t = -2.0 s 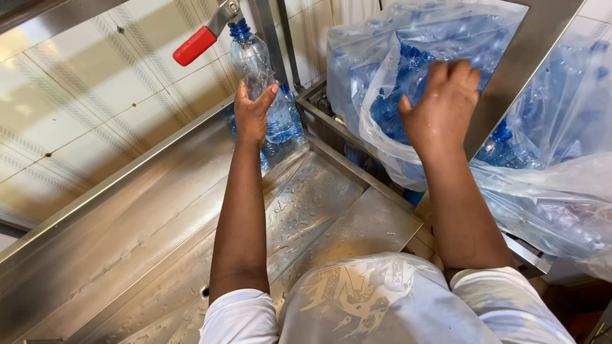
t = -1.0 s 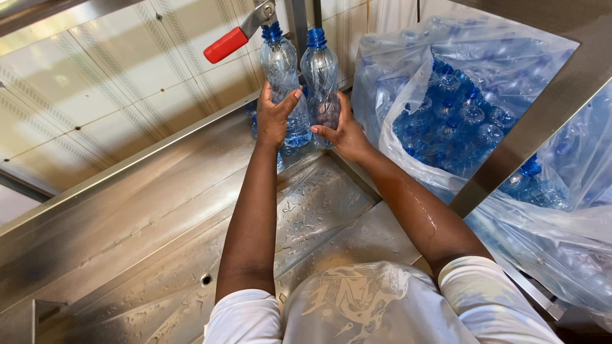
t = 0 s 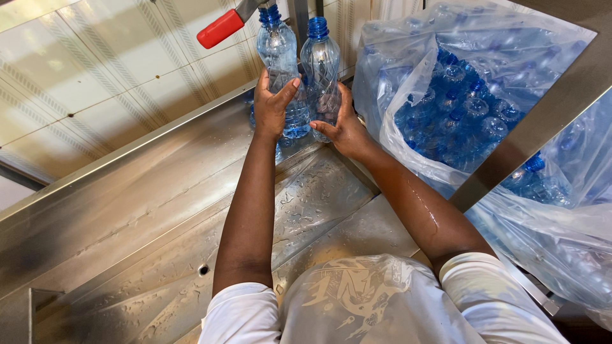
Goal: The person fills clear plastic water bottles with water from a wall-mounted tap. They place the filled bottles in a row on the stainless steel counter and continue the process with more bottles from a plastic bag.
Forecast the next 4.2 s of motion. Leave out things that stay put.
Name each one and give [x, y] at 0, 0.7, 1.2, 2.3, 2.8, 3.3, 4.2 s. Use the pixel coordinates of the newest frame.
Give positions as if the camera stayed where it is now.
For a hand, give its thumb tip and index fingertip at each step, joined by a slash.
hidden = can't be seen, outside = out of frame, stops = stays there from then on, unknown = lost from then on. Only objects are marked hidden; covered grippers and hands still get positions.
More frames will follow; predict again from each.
clear plastic bottle with blue neck: [282, 69] [281, 64] [242, 131] hidden hidden hidden [245, 134]
clear plastic bottle with blue neck: [321, 76] [328, 70] [283, 70] [283, 72] [282, 69] [282, 69] [287, 70]
clear plastic bottle with blue neck: hidden hidden hidden hidden [527, 175] [463, 139] [327, 63]
left hand: [305, 79]/[290, 66] [299, 77]/[289, 61] [259, 126]/[237, 120] [302, 76]/[293, 74] [298, 69]/[280, 54] [300, 67]/[278, 52] [304, 67]/[290, 53]
right hand: [308, 123]/[336, 84] [328, 111]/[348, 66] [277, 116]/[300, 76] [332, 156]/[338, 121] [509, 192]/[548, 169] unknown

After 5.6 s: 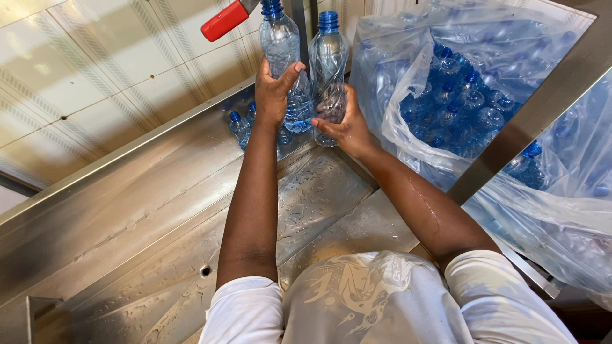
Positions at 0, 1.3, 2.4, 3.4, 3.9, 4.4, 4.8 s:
clear plastic bottle with blue neck: [285, 65] [288, 83] [228, 145] stops
clear plastic bottle with blue neck: [328, 76] [328, 72] [284, 56] [283, 65] [284, 57] [286, 65] [286, 68]
left hand: [303, 61]/[285, 47] [306, 81]/[292, 68] [210, 142]/[204, 146] [210, 19]/[193, 5] [318, 65]/[268, 56] [307, 69]/[277, 57] [308, 65]/[258, 59]
right hand: [312, 122]/[336, 85] [327, 112]/[344, 70] [278, 118]/[294, 72] [269, 116]/[288, 65] [277, 114]/[296, 65] [536, 168]/[551, 166] [505, 162]/[564, 146]

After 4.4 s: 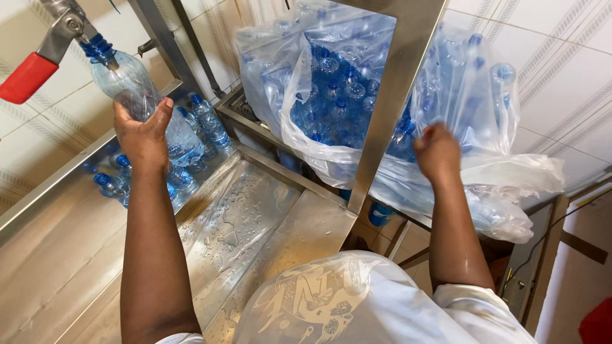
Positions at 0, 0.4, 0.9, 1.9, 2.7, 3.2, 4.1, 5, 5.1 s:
clear plastic bottle with blue neck: [145, 103] [151, 104] [155, 100] [149, 99] [135, 137] [97, 230] [104, 218] stops
clear plastic bottle with blue neck: hidden [407, 130] [371, 146] [191, 82] [183, 99] [156, 105] [160, 109] [151, 105] [149, 103]
left hand: [178, 100]/[139, 93] [179, 95]/[121, 97] [178, 98]/[127, 95] [179, 98]/[129, 95] [172, 142]/[140, 138] [119, 212]/[84, 226] [102, 165]/[75, 171] [175, 99]/[119, 105] [175, 101]/[120, 106]
right hand: [415, 142]/[425, 137] [392, 142]/[429, 119] [356, 192]/[417, 151] [189, 122]/[208, 70] [199, 146]/[199, 93] [150, 165]/[173, 127] [171, 176]/[186, 137] [183, 159]/[190, 150] [185, 160]/[194, 138]

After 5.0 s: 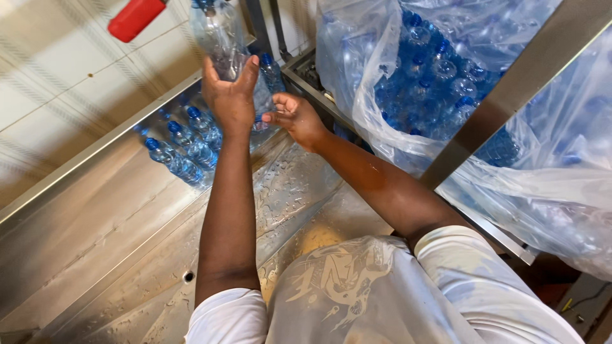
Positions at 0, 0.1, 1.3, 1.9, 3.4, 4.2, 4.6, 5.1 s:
clear plastic bottle with blue neck: [232, 57] [231, 56] [233, 53] [232, 57] [163, 173] stops
clear plastic bottle with blue neck: hidden hidden hidden [277, 48] [238, 53] [236, 66] [235, 64] [227, 54]
left hand: [257, 54]/[202, 54] [257, 56]/[203, 56] [261, 56]/[211, 52] [259, 65]/[213, 55] [158, 175]/[151, 175] [152, 135]/[128, 141] [259, 62]/[222, 46] [250, 53]/[200, 44]

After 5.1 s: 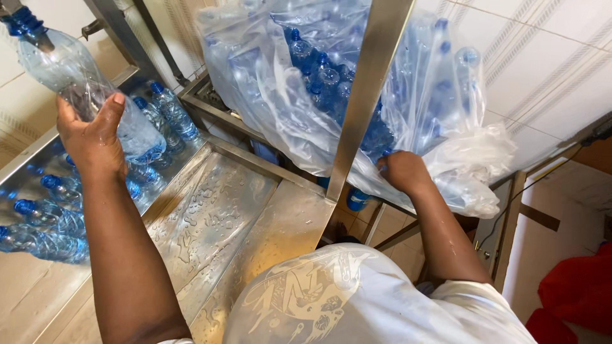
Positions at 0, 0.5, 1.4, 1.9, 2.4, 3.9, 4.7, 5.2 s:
clear plastic bottle with blue neck: [91, 91] [91, 94] [100, 91] [98, 94] [99, 87] outside [2, 278] [10, 272]
clear plastic bottle with blue neck: hidden hidden [454, 99] [195, 81] [148, 62] [120, 98] [109, 94] [96, 87]
left hand: [118, 87]/[53, 84] [119, 90]/[59, 84] [130, 92]/[72, 95] [127, 86]/[72, 88] [130, 87]/[77, 84] outside [63, 122]/[18, 111] [123, 80]/[77, 78]
right hand: [383, 174]/[378, 173] [352, 148]/[347, 144] [466, 99]/[488, 94] [200, 106]/[209, 69] [132, 120]/[163, 59] [115, 137]/[131, 96] [121, 151]/[134, 99] [381, 143]/[383, 141]

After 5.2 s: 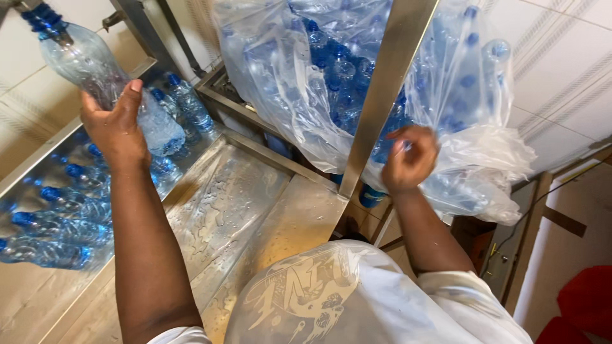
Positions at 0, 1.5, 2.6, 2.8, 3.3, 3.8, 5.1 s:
clear plastic bottle with blue neck: [110, 84] [107, 81] [114, 78] [113, 77] [117, 82] [97, 213] hidden
clear plastic bottle with blue neck: hidden [170, 60] [162, 59] [162, 60] [170, 63] [127, 83] [111, 84]
left hand: [136, 77]/[92, 75] [142, 76]/[93, 83] [141, 78]/[103, 71] [139, 77]/[105, 64] [138, 79]/[108, 62] [120, 202]/[87, 214] [139, 79]/[102, 64]
right hand: [394, 144]/[396, 142] [177, 137]/[196, 74] [169, 129]/[182, 65] [166, 129]/[185, 64] [193, 113]/[190, 57] [129, 136]/[140, 72] [136, 152]/[141, 82]

